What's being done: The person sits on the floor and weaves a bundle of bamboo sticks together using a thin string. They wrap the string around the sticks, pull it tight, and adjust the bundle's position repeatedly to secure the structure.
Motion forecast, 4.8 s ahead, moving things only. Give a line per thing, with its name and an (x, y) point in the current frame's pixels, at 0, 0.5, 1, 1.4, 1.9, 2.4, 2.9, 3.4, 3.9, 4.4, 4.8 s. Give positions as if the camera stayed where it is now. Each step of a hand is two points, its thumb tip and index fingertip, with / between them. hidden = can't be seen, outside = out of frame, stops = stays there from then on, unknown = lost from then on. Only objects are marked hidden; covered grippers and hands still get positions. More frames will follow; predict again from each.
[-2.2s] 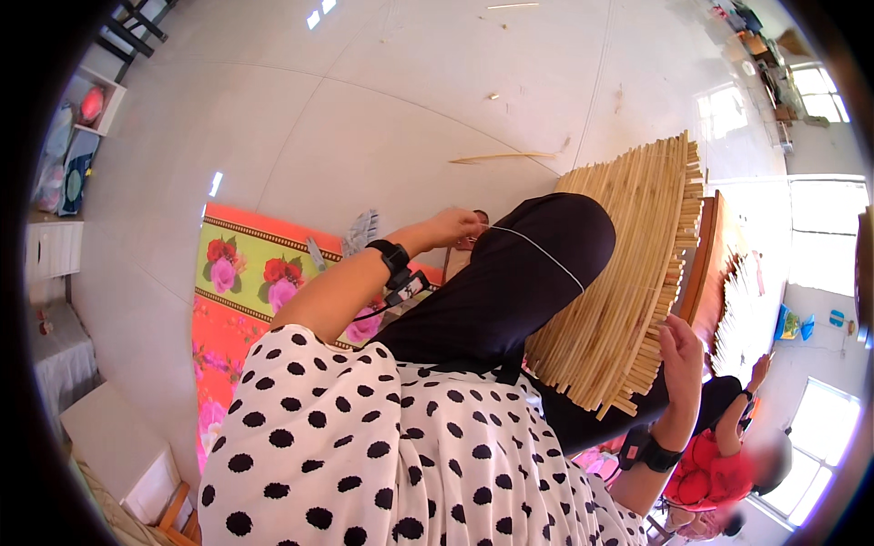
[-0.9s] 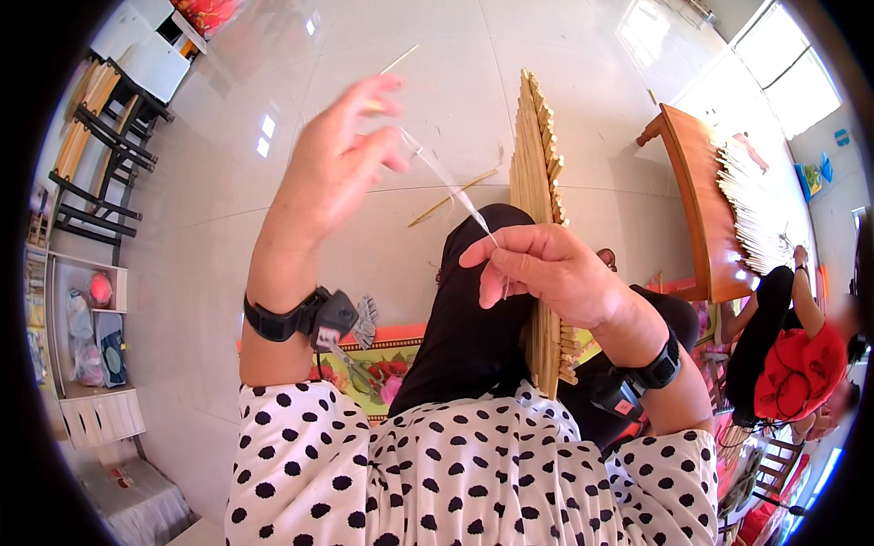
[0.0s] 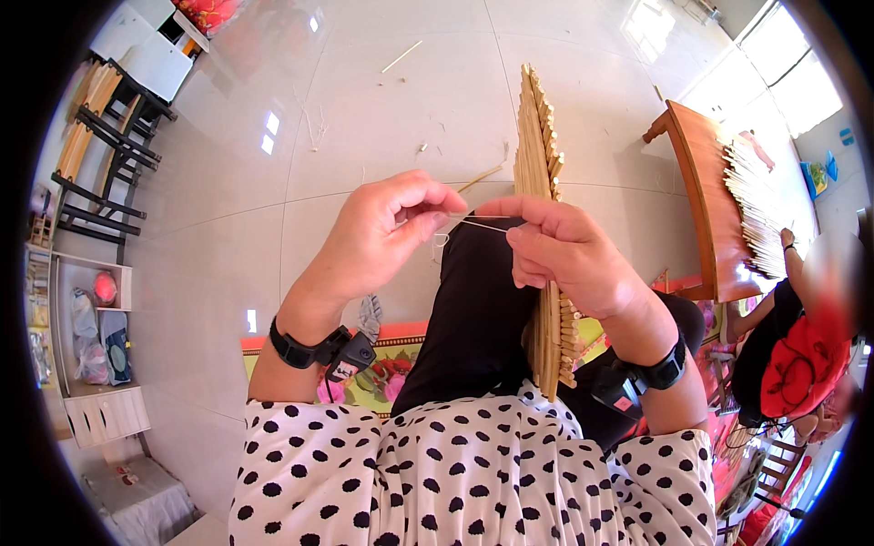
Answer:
woven bamboo stick panel: (542, 198) (542, 198) (542, 198) (551, 240) (571, 227) (576, 218) (585, 215) (613, 209) (594, 230) stops
thin white string: (478, 224) (460, 205) (360, 210) (447, 251) (460, 256) (478, 265) (481, 264) (474, 256) (464, 259) stops
left hand: (440, 217)/(456, 208) (397, 171)/(413, 164) (168, 188)/(168, 173) (555, 266)/(547, 232) (599, 226)/(594, 250) (607, 246)/(587, 257) (618, 239)/(597, 258) (562, 231)/(565, 208) (571, 292)/(572, 288) (572, 301)/(578, 292) (576, 302)/(580, 295)
right hand: (512, 234)/(482, 218) (533, 246)/(512, 205) (569, 281)/(590, 241) (591, 295)/(598, 267) (621, 285)/(623, 265) (608, 269)/(617, 265) (612, 273)/(622, 281) (609, 288)/(613, 281) (599, 314)/(606, 304) stops

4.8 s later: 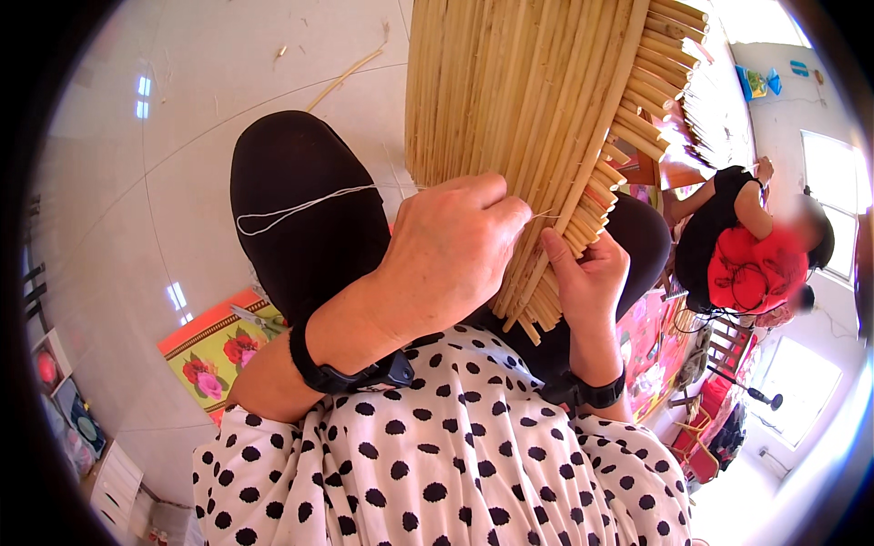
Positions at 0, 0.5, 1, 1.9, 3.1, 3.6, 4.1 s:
woven bamboo stick panel: (535, 116) (536, 117) (535, 117) (532, 117) (426, 89) (430, 83) (444, 81)
thin white string: (335, 195) (341, 191) (348, 187) (347, 188) (307, 204) (310, 205) (380, 190)
left hand: (508, 225)/(514, 217) (509, 228)/(517, 221) (507, 227)/(515, 220) (506, 227)/(514, 220) (375, 245)/(383, 231) (380, 252)/(375, 239) (424, 235)/(428, 227)
right hand: (545, 229)/(549, 217) (544, 231)/(552, 218) (543, 231)/(549, 219) (541, 231)/(547, 215) (471, 275)/(486, 204) (476, 279)/(481, 196) (487, 260)/(505, 192)

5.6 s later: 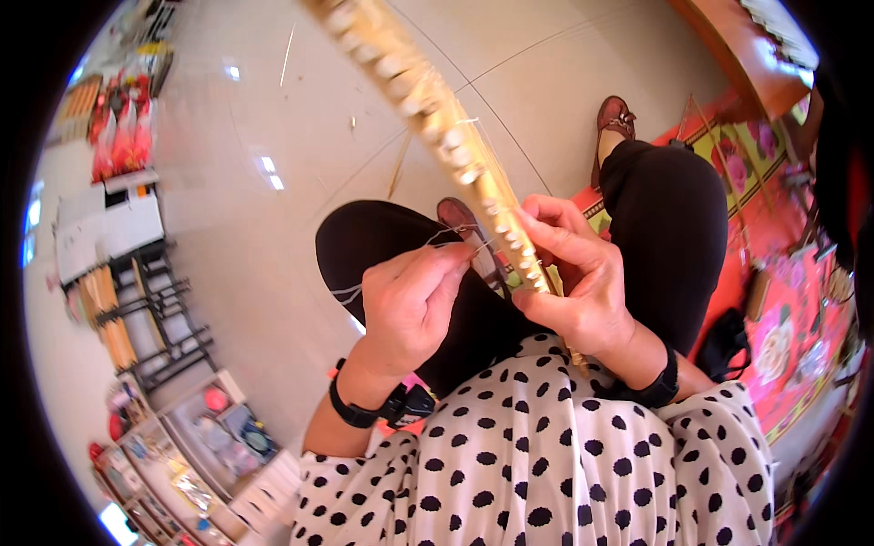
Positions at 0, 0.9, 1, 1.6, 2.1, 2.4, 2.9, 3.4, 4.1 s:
woven bamboo stick panel: (457, 150) (418, 120) (419, 119) (418, 122) (427, 120) (429, 121) (439, 99) (439, 102) (454, 84)
thin white string: (444, 235) (378, 149) (378, 148) (377, 148) (386, 139) (391, 139) (397, 118) (394, 129) (347, 283)
left hand: (460, 259)/(468, 250) (421, 276)/(424, 269) (420, 274)/(423, 267) (423, 267)/(427, 265) (423, 252)/(423, 247) (426, 249)/(427, 251) (438, 231)/(431, 224) (440, 231)/(425, 206) (287, 180)/(232, 49)
right hand: (522, 295)/(510, 216) (498, 304)/(481, 222) (498, 303)/(481, 221) (491, 304)/(472, 226) (482, 291)/(470, 217) (486, 282)/(481, 215) (487, 283)/(483, 217) (485, 288)/(482, 224) (505, 269)/(505, 201)

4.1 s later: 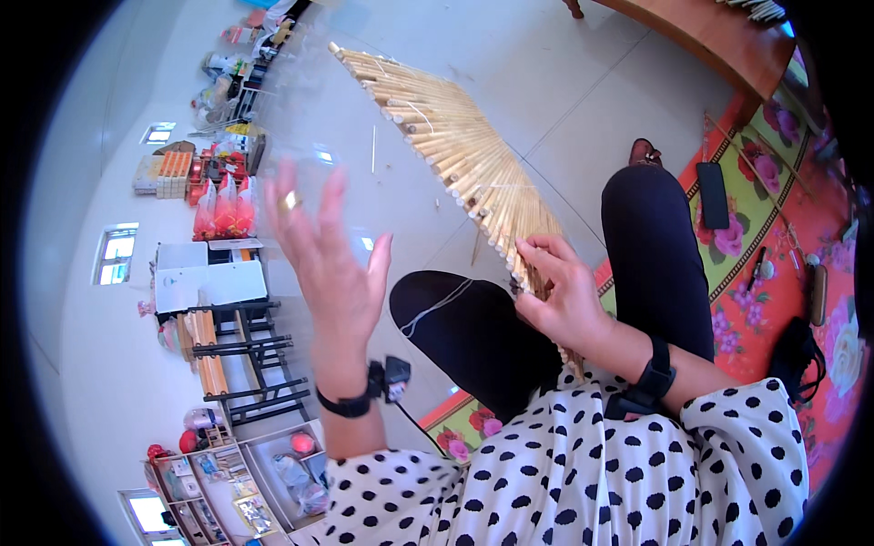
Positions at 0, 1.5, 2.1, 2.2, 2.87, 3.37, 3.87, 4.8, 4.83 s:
woven bamboo stick panel: (471, 171) (357, 240) (393, 236) (403, 207) (424, 115) (396, 119) (443, 124) (497, 129) (498, 129)
thin white string: (440, 303) (440, 303) (440, 303) (440, 303) (440, 303) (440, 303) (440, 303) (513, 249) (514, 249)
left hand: (375, 234)/(344, 171) (261, 325)/(242, 310) (287, 304)/(274, 287) (311, 278)/(301, 262) (406, 243)/(389, 225) (411, 278)/(398, 256) (450, 245)/(443, 233) (543, 220)/(525, 212) (543, 222)/(527, 213)
right hand: (529, 293)/(522, 244) (582, 304)/(562, 276) (639, 286)/(599, 254) (716, 266)/(630, 234) (605, 324)/(586, 286) (592, 307)/(573, 282) (516, 309)/(499, 271) (491, 232)/(501, 210) (492, 232)/(502, 212)

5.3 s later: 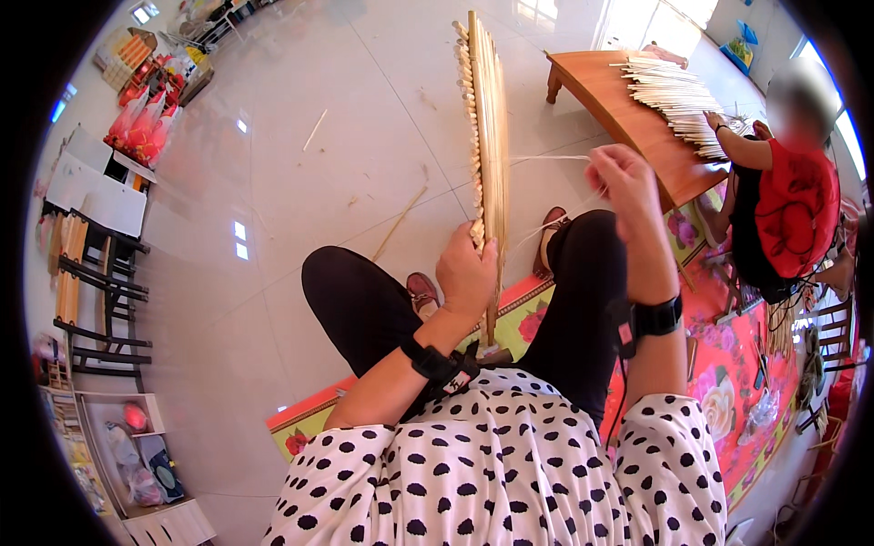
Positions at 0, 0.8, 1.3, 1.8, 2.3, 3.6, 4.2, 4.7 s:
woven bamboo stick panel: (489, 164) (505, 151) (513, 179) (496, 164) (496, 161) (495, 162) (495, 182) (481, 180)
thin white string: (553, 158) (518, 177) hidden hidden hidden hidden (492, 227) (474, 223)
left hand: (492, 240)/(477, 224) (521, 263)/(507, 227) (538, 290)/(525, 249) (546, 278)/(525, 236) (572, 295)/(543, 245) (506, 248)/(497, 244) (397, 267)/(395, 246) (505, 235)/(500, 237)
right hand: (598, 151)/(599, 154) (506, 201)/(520, 193) (543, 226)/(550, 214) (529, 178)/(548, 204) (542, 178)/(558, 203) (522, 234)/(534, 240) (537, 223)/(549, 239) (519, 223)/(535, 236)

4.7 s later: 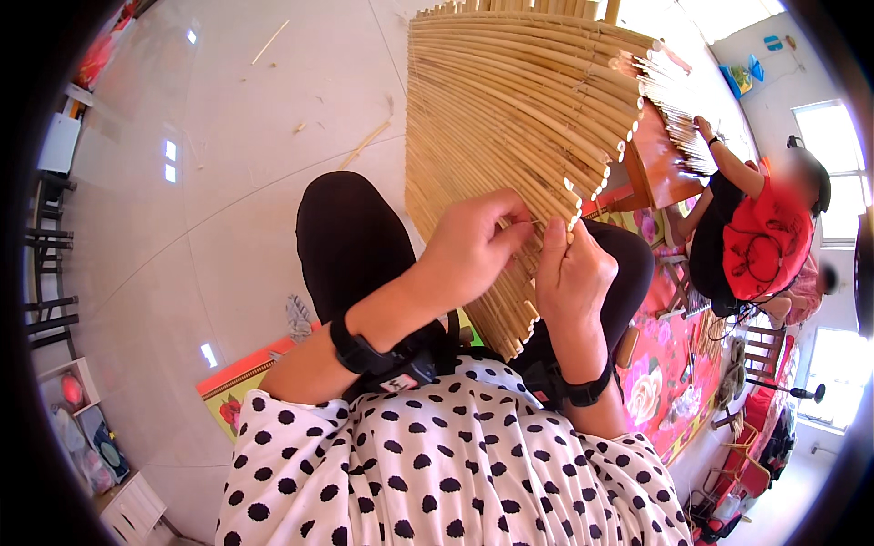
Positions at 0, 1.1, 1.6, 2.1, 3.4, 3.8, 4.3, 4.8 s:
woven bamboo stick panel: (508, 150) (506, 154) (507, 157) (512, 152) (390, 169) (366, 176) (393, 122) (512, 153)
thin white string: (523, 224) (366, 269) (413, 232) (370, 224) hidden hidden hidden (375, 219)
left hand: (528, 228)/(520, 228) (504, 231)/(496, 220) (283, 238)/(282, 220) (500, 245)/(497, 234) (323, 304)/(265, 231) (294, 303)/(258, 243) (415, 182)/(422, 178) (533, 164)/(520, 195)
right hand: (548, 218)/(556, 234) (546, 217)/(557, 230) (546, 219)/(558, 239) (537, 224)/(555, 244) (452, 321)/(442, 250) (446, 322)/(432, 252) (438, 269)/(467, 201) (553, 220)/(559, 218)

